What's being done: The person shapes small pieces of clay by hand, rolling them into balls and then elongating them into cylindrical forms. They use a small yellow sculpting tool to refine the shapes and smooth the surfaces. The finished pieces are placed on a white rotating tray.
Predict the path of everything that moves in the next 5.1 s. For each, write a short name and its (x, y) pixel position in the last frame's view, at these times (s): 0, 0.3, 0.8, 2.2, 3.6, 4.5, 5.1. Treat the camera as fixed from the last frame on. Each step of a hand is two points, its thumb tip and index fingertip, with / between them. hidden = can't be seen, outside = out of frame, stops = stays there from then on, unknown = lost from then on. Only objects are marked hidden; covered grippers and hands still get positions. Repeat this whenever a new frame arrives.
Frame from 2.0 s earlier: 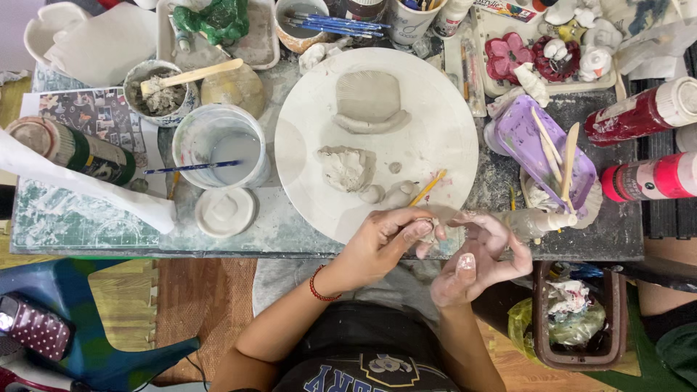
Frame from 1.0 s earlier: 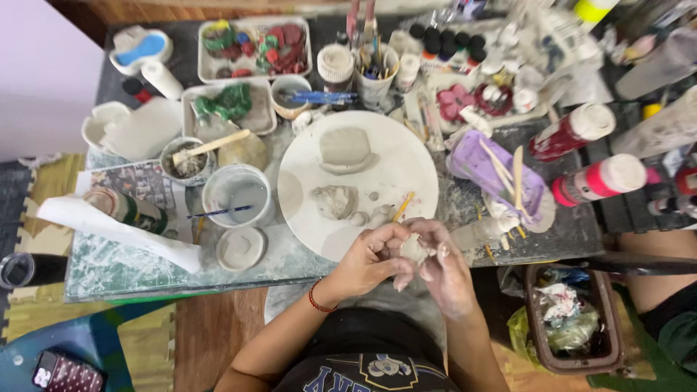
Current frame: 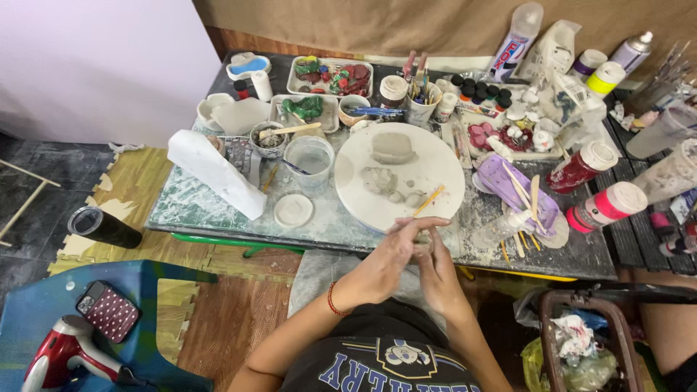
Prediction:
small piece of grey clay: (421, 241) (419, 248) (404, 236) (278, 222) (304, 221) (312, 221) (307, 223)
left hand: (409, 240)/(442, 222) (406, 261)/(435, 223) (388, 221)/(419, 231) (270, 229)/(283, 208) (301, 237)/(298, 229) (312, 222)/(291, 222) (304, 228)/(308, 201)
right hand: (417, 246)/(413, 220) (415, 248)/(414, 228) (435, 238)/(415, 219) (277, 238)/(260, 211) (312, 224)/(292, 198) (303, 233)/(300, 211) (321, 210)/(313, 221)

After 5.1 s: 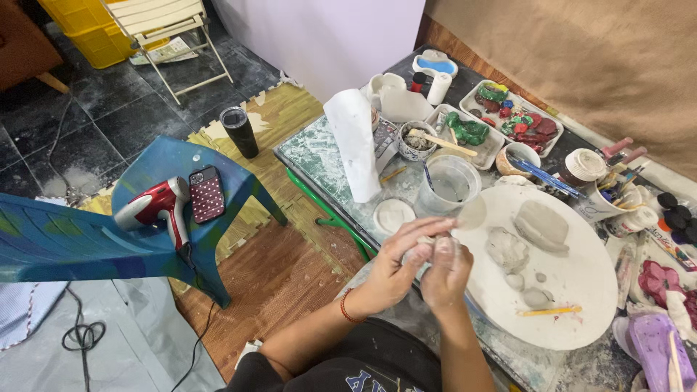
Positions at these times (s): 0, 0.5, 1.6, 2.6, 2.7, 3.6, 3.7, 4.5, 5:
small piece of grey clay: (427, 244) (424, 234) (418, 221) (453, 243) (456, 245) (433, 216) (422, 223) (424, 229) hidden
left hand: (430, 248)/(450, 226) (419, 232)/(441, 219) (411, 216)/(429, 207) (437, 275)/(450, 224) (438, 274)/(458, 225) (423, 218)/(436, 216) (430, 233)/(433, 222) (427, 232)/(443, 209) (349, 190)/(412, 174)
right hand: (445, 241)/(427, 244) (440, 235)/(415, 231) (472, 216)/(440, 207) (506, 222)/(480, 204) (514, 223)/(485, 203) (508, 226)/(473, 189) (494, 232)/(467, 195) (442, 212)/(447, 182) (362, 224)/(359, 171)

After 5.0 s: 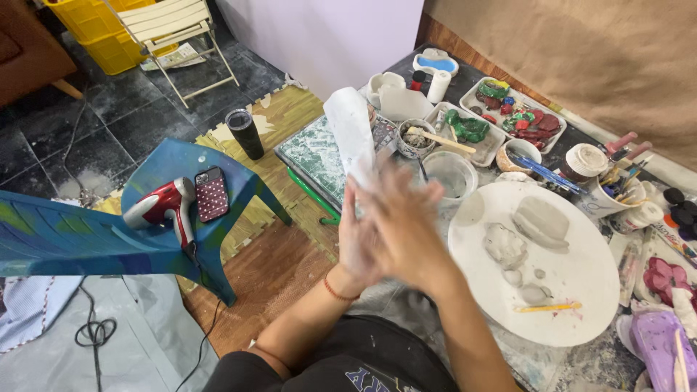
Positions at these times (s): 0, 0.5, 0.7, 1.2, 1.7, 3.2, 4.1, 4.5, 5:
left hand: (343, 191)/(406, 176) (345, 185)/(396, 143) (334, 188)/(396, 157) (317, 200)/(360, 147) (320, 222)/(345, 150) (302, 236)/(336, 157) (330, 223)/(371, 169) (306, 251)/(321, 197) (317, 229)/(356, 199)
right hand: (355, 224)/(352, 172) (331, 289)/(335, 202) (346, 237)/(360, 148) (348, 263)/(358, 185) (375, 321)/(401, 236) (344, 309)/(385, 249) (361, 207)/(370, 178) (310, 267)/(304, 205) (314, 251)/(305, 200)

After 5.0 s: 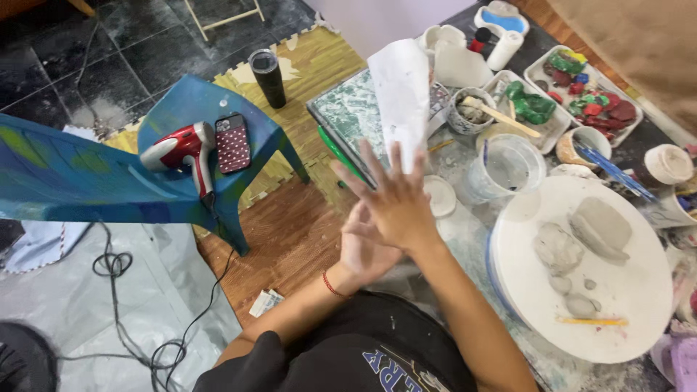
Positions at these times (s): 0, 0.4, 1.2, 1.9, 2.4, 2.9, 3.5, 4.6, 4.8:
small piece of grey clay: hidden hidden hidden hidden (382, 255) (386, 249) hidden hidden (399, 248)
left hand: (345, 206)/(391, 176) (365, 205)/(411, 185) (371, 205)/(403, 182) (365, 214)/(398, 200) (384, 213)/(426, 213) (377, 203)/(419, 189) (363, 226)/(367, 179) (362, 224)/(399, 192) (384, 213)/(425, 200)
right hand: (340, 229)/(334, 172) (348, 214)/(329, 175) (303, 290)/(297, 240) (347, 251)/(346, 207) (416, 233)/(405, 167) (386, 265)/(391, 237) (347, 252)/(369, 195) (366, 235)/(403, 179) (412, 200)/(453, 155)

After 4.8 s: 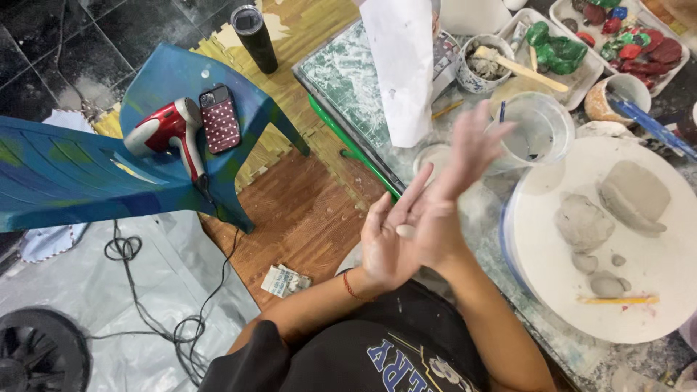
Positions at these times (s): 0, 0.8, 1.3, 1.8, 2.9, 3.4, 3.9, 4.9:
small piece of grey clay: (405, 231) (430, 244) (447, 275) (448, 292) (459, 322) (455, 351) (462, 331) (459, 333)
left hand: (385, 193)/(432, 174) (420, 244)/(428, 238) (431, 288)/(447, 252) (436, 306)/(445, 283) (443, 328)/(451, 310) (444, 339)/(445, 323) (443, 342)/(449, 323) (443, 343)/(452, 318)
right hand: (414, 186)/(464, 125) (430, 254)/(442, 235) (442, 295)/(454, 265) (452, 311)/(455, 286) (458, 334)/(463, 318) (450, 361)/(441, 335) (470, 352)/(462, 330) (449, 337)/(455, 322)

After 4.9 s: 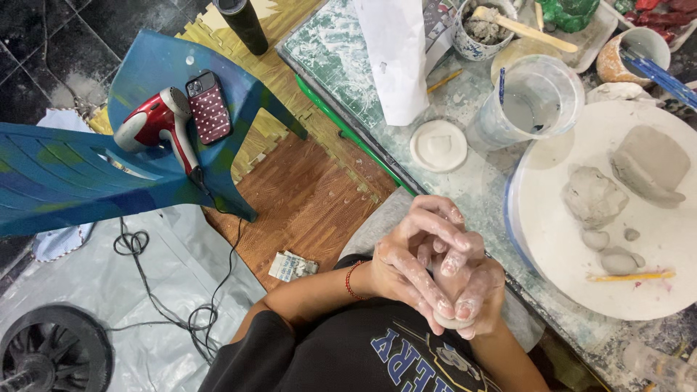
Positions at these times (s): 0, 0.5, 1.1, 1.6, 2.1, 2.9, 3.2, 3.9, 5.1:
small piece of grey clay: (454, 318) (454, 321) (450, 316) (452, 300) (453, 287) (452, 277) (460, 270) (459, 278) (460, 319)
left hand: (438, 329)/(445, 303) (434, 337)/(445, 304) (431, 329)/(444, 304) (429, 322)/(450, 284) (442, 305)/(454, 288) (440, 287)/(451, 278) (445, 284)/(462, 261) (444, 286)/(448, 265) (449, 332)/(443, 315)
right hand: (445, 322)/(450, 306) (452, 326)/(469, 315) (436, 320)/(468, 315) (452, 310)/(463, 300) (441, 303)/(461, 291) (440, 303)/(458, 285) (454, 289)/(466, 272) (468, 291)/(472, 277) (482, 325)/(467, 315)

